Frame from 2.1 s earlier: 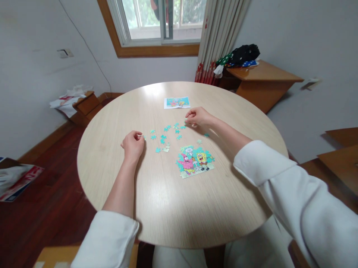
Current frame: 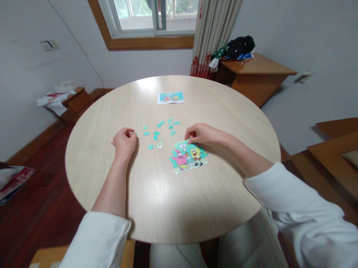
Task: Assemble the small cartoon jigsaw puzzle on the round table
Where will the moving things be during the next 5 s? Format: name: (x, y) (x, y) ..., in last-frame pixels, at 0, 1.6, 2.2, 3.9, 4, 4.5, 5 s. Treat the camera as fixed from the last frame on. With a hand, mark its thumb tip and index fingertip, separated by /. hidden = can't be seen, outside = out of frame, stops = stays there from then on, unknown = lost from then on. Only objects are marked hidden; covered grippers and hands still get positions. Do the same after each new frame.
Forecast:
small turquoise puzzle piece: (187, 141) (192, 133) stops
small turquoise puzzle piece: (135, 133) (136, 136) (135, 132) (133, 129) (136, 128) (144, 129) hidden
small turquoise puzzle piece: (162, 122) (162, 122) hidden hidden (184, 123) stops
left hand: (134, 134)/(135, 133) (138, 137)/(136, 136) (136, 134)/(134, 131) (132, 128)/(132, 125) (135, 127)/(135, 124) (141, 128)/(141, 127) (161, 146)/(152, 122)
right hand: (188, 144)/(186, 143) (191, 135)/(193, 134) unknown

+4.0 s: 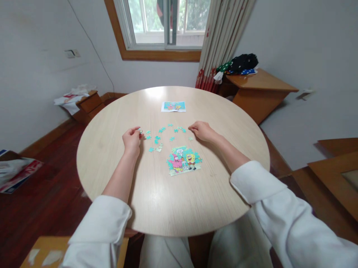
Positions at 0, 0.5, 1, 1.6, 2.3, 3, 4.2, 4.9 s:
left hand: (139, 131)/(140, 127) (145, 131)/(145, 131) (161, 149)/(155, 127) (154, 149)/(149, 150) (163, 140)/(154, 129) (149, 131)/(151, 129) (147, 135)/(150, 134) (146, 134)/(148, 133)

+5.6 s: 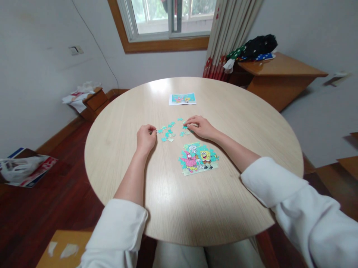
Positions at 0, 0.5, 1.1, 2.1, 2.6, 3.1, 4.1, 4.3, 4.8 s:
small turquoise puzzle piece: hidden hidden hidden (167, 135) (153, 133) stops
left hand: (155, 131)/(156, 131) (152, 129)/(155, 129) (154, 136)/(165, 132) (159, 137)/(169, 136) (147, 133)/(152, 132) (146, 134)/(150, 131) (144, 133)/(148, 129) (145, 131)/(148, 129) (151, 128)/(150, 129)
right hand: (187, 126)/(183, 127) (184, 121)/(180, 118) (187, 124)/(180, 125) (187, 122)/(180, 123) (196, 118)/(192, 123) (189, 124)/(183, 128) (191, 121)/(184, 124) stops

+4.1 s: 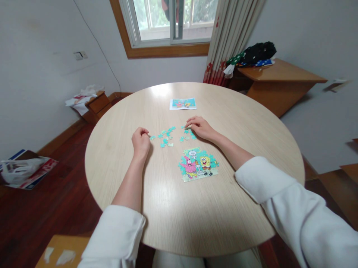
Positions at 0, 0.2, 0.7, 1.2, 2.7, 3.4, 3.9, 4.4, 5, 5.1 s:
left hand: (145, 137)/(148, 134) (145, 135)/(148, 134) (151, 132)/(150, 134) (152, 136)/(150, 138) (148, 132)/(146, 135) (147, 133)/(145, 137) (149, 132)/(148, 133) (149, 132)/(149, 133) (150, 135)/(147, 136) (150, 135)/(147, 137)
right hand: (191, 126)/(184, 129) (190, 126)/(183, 128) (190, 126)/(183, 128) (190, 126)/(183, 129) (169, 133)/(163, 134) (196, 123)/(186, 125) (195, 126)/(186, 129) (193, 131)/(184, 133) (192, 129)/(183, 130) (193, 129)/(184, 130)

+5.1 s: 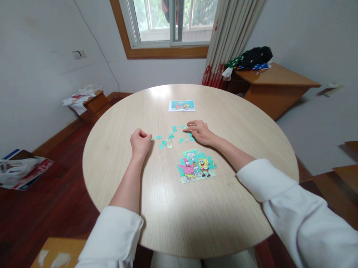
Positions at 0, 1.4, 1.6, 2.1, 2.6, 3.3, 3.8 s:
right hand: (191, 131)/(182, 132) (193, 129)/(184, 131) (193, 129)/(183, 131) (193, 129)/(184, 130) (193, 128)/(184, 129) (202, 122)/(194, 123) (202, 122)/(194, 123)

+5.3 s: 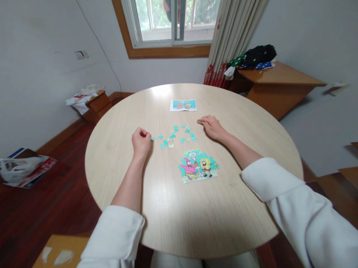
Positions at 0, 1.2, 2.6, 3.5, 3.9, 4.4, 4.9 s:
left hand: (147, 136)/(146, 136) (149, 134)/(150, 133) (155, 137)/(154, 139) stops
right hand: (203, 122)/(195, 123) (203, 125)/(195, 125) (203, 125)/(195, 125) (202, 126)/(193, 123) (192, 132)/(187, 129) stops

